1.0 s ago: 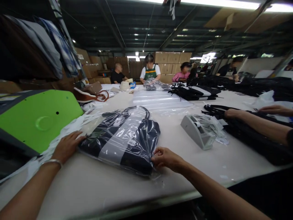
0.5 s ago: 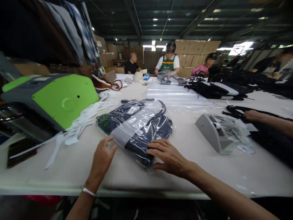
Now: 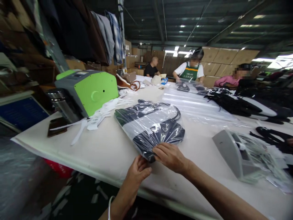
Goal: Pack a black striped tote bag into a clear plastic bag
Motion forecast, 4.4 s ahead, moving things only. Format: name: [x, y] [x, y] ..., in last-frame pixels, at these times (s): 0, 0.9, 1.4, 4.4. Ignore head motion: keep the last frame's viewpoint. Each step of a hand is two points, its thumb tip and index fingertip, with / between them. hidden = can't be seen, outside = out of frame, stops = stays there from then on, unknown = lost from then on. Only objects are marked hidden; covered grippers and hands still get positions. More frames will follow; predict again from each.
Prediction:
left hand: [151, 167]/[146, 153] [146, 153]/[147, 152] [148, 154]/[146, 156] [148, 157]/[144, 153]
right hand: [155, 155]/[153, 154] [152, 157]/[148, 155] [151, 167]/[144, 157] [267, 185]/[271, 193]

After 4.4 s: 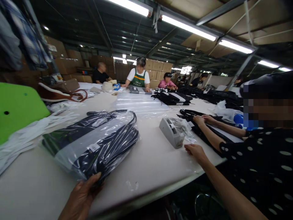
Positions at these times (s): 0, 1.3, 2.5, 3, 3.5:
black striped tote bag in clear plastic bag: [92, 142] [54, 157] [67, 151] [102, 151] [105, 139]
left hand: [101, 174]/[97, 172] [103, 169]/[104, 169] [109, 169]/[113, 168] [97, 163]/[102, 158] [84, 154]/[78, 144]
right hand: [184, 144]/[187, 148] [107, 176]/[112, 179] [116, 165]/[115, 170] [155, 149]/[156, 144] [137, 155]/[139, 140]

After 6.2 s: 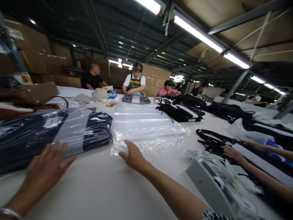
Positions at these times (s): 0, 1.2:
black striped tote bag in clear plastic bag: [57, 136] [42, 155]
left hand: [71, 157]/[65, 146] [144, 199]/[139, 181]
right hand: [121, 155]/[126, 142] outside/[188, 218]

